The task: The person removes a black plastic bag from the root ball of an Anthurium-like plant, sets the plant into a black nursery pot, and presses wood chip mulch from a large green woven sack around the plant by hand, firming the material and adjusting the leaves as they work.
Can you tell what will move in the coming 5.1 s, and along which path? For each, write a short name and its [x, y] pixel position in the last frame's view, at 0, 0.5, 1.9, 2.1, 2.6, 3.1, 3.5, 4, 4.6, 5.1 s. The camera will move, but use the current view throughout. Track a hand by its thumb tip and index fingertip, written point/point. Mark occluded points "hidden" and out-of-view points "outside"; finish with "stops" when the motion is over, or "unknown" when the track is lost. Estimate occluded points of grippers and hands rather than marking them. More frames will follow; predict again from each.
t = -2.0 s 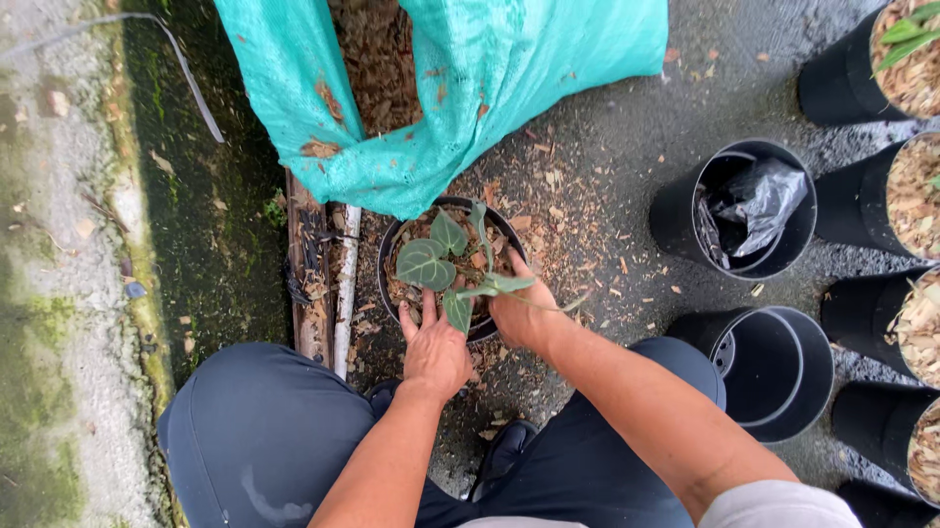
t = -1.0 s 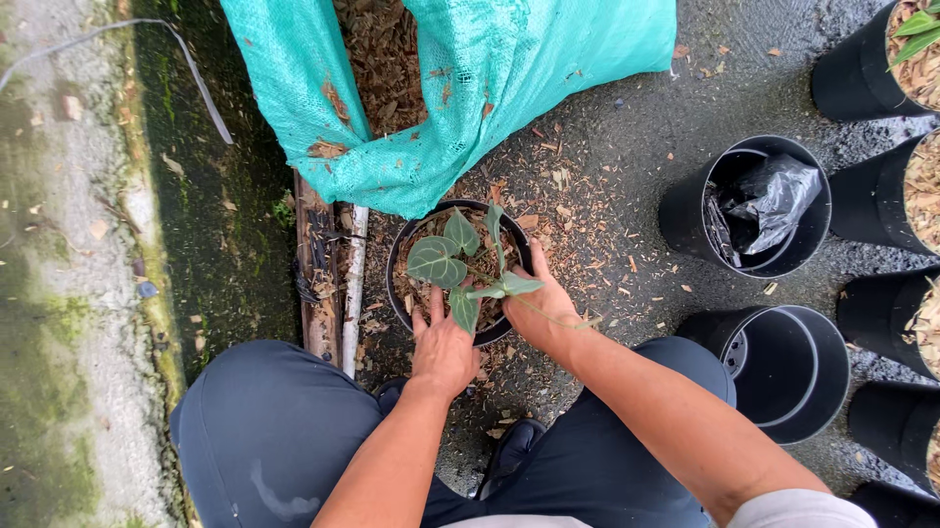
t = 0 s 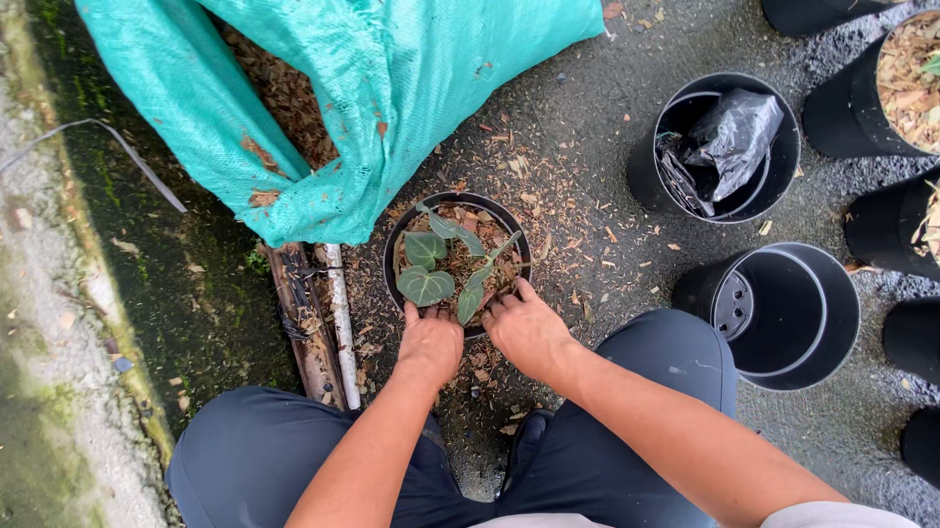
black nursery pot with anthurium plant: [457, 264] [456, 262] [479, 256] [485, 258] [486, 260] [478, 258] [484, 262] [483, 264] [473, 264] [475, 259]
left hand: [442, 345]/[444, 335] [454, 342]/[462, 318] [426, 339]/[439, 299] [425, 337]/[439, 308] [451, 323]/[463, 298] [446, 336]/[447, 317] [440, 328]/[448, 305] [414, 322]/[410, 304] [411, 322]/[413, 304] [431, 349]/[457, 318]
right hand: [512, 338]/[496, 317] [511, 317]/[508, 307] [534, 314]/[526, 304] [546, 317]/[535, 300] [494, 363]/[487, 328] [504, 332]/[499, 327] [516, 353]/[508, 332] [480, 384]/[481, 329] [517, 354]/[509, 319] [530, 321]/[523, 309]

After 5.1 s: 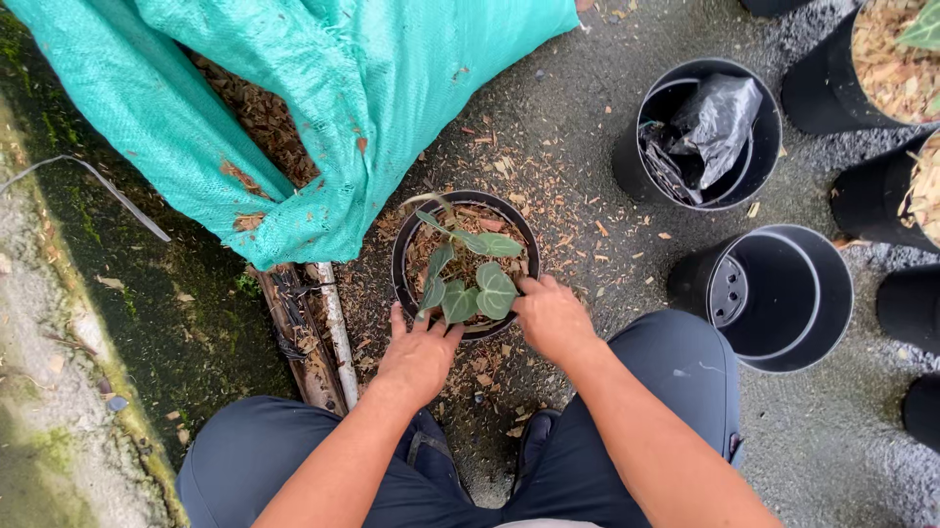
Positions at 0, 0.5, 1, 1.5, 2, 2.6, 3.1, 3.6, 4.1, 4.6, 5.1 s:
black nursery pot with anthurium plant: [466, 264] [439, 268] [430, 275] stops
handful of wood chip mulch: hidden hidden hidden hidden hidden hidden [335, 107] [273, 106] [376, 206] [614, 365] [507, 265]
left hand: [428, 358]/[452, 324] [383, 343]/[405, 327] [320, 189]/[307, 153] [379, 203]/[354, 165] [381, 196]/[356, 160] [387, 200]/[361, 168] [366, 191]/[342, 155] [384, 236]/[387, 228] [479, 281]/[455, 220] [459, 269]/[471, 236] [442, 278]/[444, 254]
right hand: [525, 321]/[517, 310] [454, 371]/[450, 340] [343, 233]/[338, 226] outside outside [238, 55]/outside [274, 89]/[278, 51] [230, 101]/[236, 56] [360, 237]/[343, 172] [617, 384]/[599, 330] [495, 274]/[487, 253]

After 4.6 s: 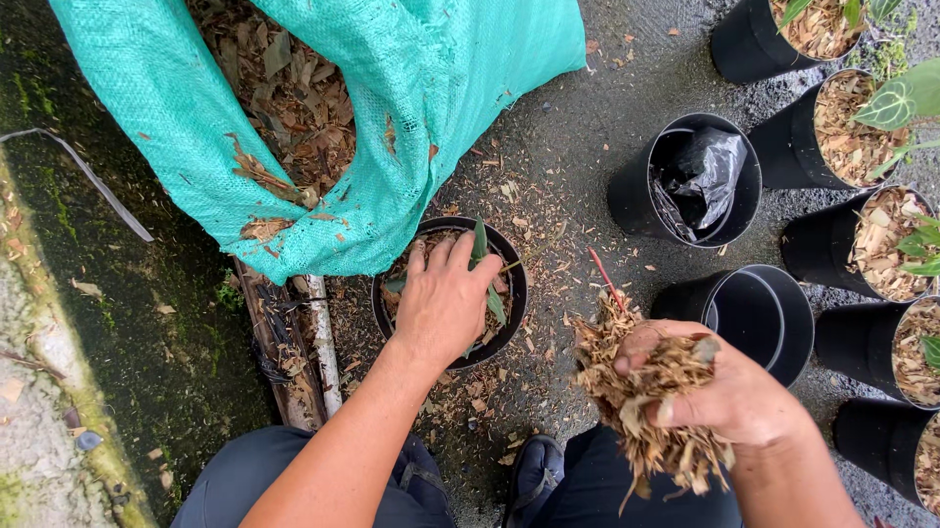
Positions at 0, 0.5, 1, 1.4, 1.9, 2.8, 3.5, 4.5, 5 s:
handful of wood chip mulch: [651, 396] [519, 291] [504, 283] [492, 287] hidden hidden hidden hidden hidden
handful of wood chip mulch: hidden hidden hidden hidden hidden hidden hidden [355, 121] [339, 97]
left hand: [474, 292]/[490, 261] [457, 301]/[462, 277] [451, 303]/[460, 283] [442, 300]/[453, 281] [458, 302]/[460, 275] [371, 209]/[363, 183] [374, 207]/[351, 176] [355, 203]/[353, 183] [414, 259]/[413, 248]
right hand: [658, 415]/[629, 361] [509, 300]/[497, 278] [505, 287]/[505, 235] [508, 321]/[514, 295] [487, 364]/[493, 345] [540, 266]/[523, 283] [316, 143]/[308, 57] [336, 149]/[332, 134] [296, 105]/[307, 77]

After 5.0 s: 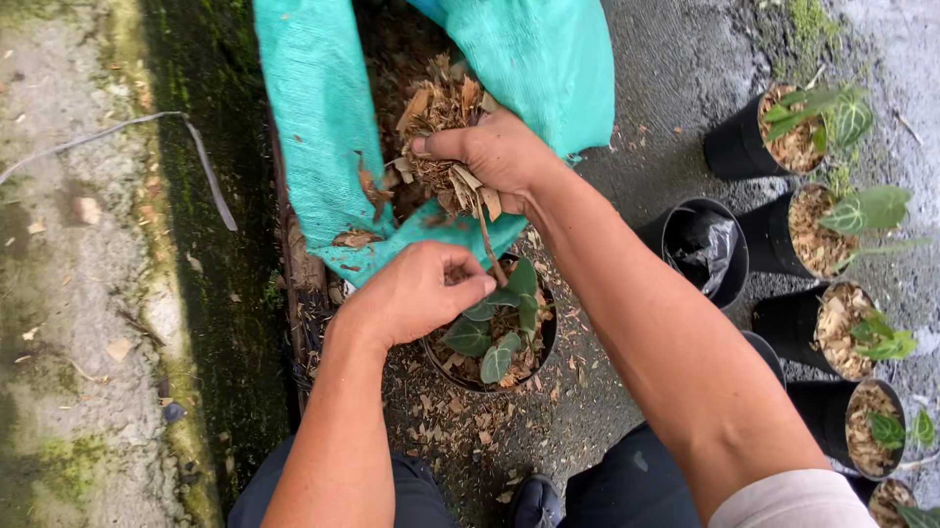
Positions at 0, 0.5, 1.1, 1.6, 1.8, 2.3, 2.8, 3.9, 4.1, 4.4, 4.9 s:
handful of wood chip mulch: [448, 144] [576, 229] [652, 260] [500, 296] [498, 300] [492, 283] [493, 285] [497, 283] [497, 278] [491, 284] hidden
left hand: [485, 288]/[478, 279] [538, 342]/[506, 290] [537, 372]/[536, 316] [538, 382]/[525, 333] [489, 329]/[485, 327] [480, 292]/[467, 303] [479, 279]/[463, 281] [473, 268]/[458, 288] [487, 268]/[481, 279] [470, 262]/[454, 271] [420, 278]/[409, 304]
right hand: [416, 145]/[420, 123] [554, 250]/[535, 181] [638, 255]/[629, 214] [475, 299]/[467, 278] [480, 304]/[481, 277] [499, 254]/[496, 261] [527, 238]/[501, 264] [539, 295]/[528, 285] [525, 268]/[505, 259] [542, 296]/[522, 290] [523, 346]/[531, 331]

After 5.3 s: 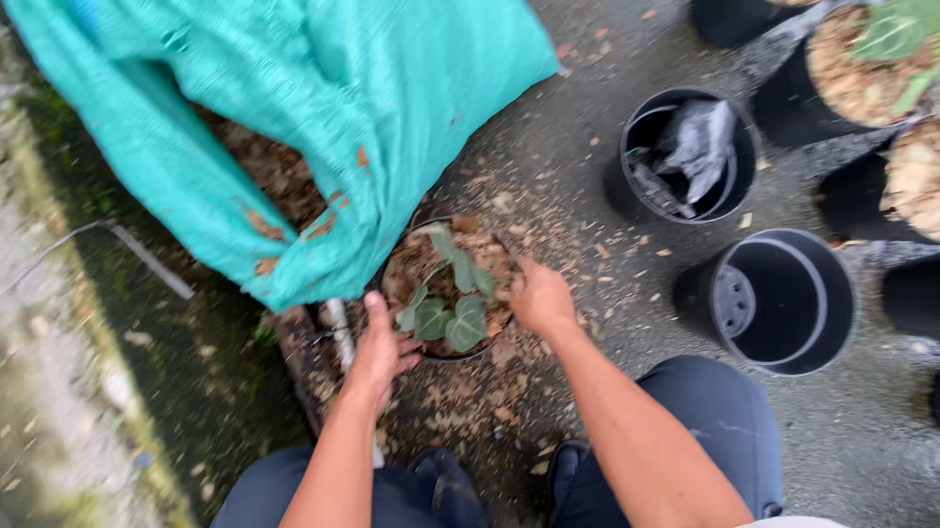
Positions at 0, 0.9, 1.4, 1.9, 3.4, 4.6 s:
handful of wood chip mulch: hidden hidden hidden hidden [581, 194] [470, 338]
left hand: [374, 297]/[399, 311] [321, 232]/[277, 215] [329, 230]/[278, 219] [326, 225]/[285, 210] [478, 355]/[489, 313] [444, 338]/[416, 308]
right hand: [517, 278]/[519, 261] [280, 139]/[269, 116] [323, 205]/[295, 152] [325, 199]/[329, 174] [550, 208]/[542, 153] [492, 344]/[497, 323]

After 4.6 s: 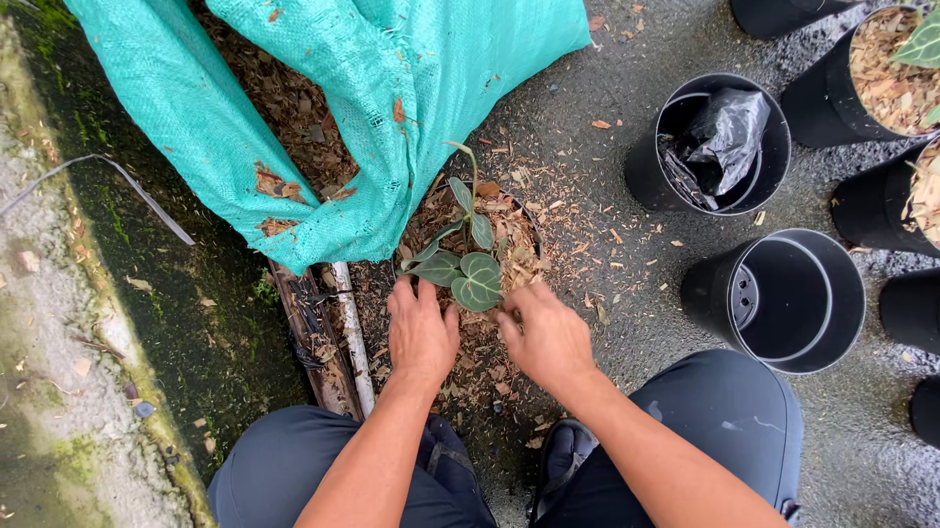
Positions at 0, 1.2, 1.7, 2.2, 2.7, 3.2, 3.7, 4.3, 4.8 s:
black nursery pot with anthurium plant: [470, 257] [470, 257] [470, 257] [470, 257] [470, 257] [470, 257] [470, 257] [449, 252] [491, 252]
left hand: [452, 313]/[425, 279] [442, 341]/[421, 294] [429, 329]/[417, 300] [455, 326]/[419, 279] [471, 325]/[436, 276] [449, 324]/[432, 267] [462, 339]/[437, 309] [454, 339]/[435, 311] [414, 315]/[429, 285]
right hand: [501, 324]/[508, 303] [518, 287]/[509, 258] [510, 324]/[506, 315] [509, 288]/[509, 240] [504, 316]/[494, 222] [499, 300]/[496, 217] [516, 340]/[505, 301] [505, 319]/[500, 310] [497, 372]/[498, 348]

